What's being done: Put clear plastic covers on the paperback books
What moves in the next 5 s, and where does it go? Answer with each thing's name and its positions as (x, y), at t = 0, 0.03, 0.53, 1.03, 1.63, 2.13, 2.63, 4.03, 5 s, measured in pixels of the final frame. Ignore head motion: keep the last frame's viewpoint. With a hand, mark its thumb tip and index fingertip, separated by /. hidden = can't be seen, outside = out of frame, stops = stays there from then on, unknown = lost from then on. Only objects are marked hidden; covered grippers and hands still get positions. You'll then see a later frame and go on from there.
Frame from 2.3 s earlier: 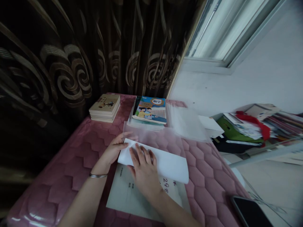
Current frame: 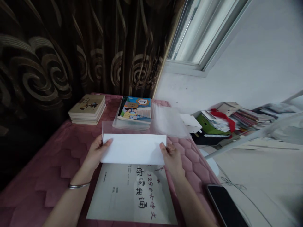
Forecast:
right hand: (161, 143)/(163, 152) (160, 143)/(163, 152) (162, 143)/(162, 150) (163, 143)/(161, 146) (163, 144)/(162, 148) (163, 144)/(164, 151) (163, 144)/(163, 151) (162, 145)/(161, 148) (162, 144)/(161, 145)

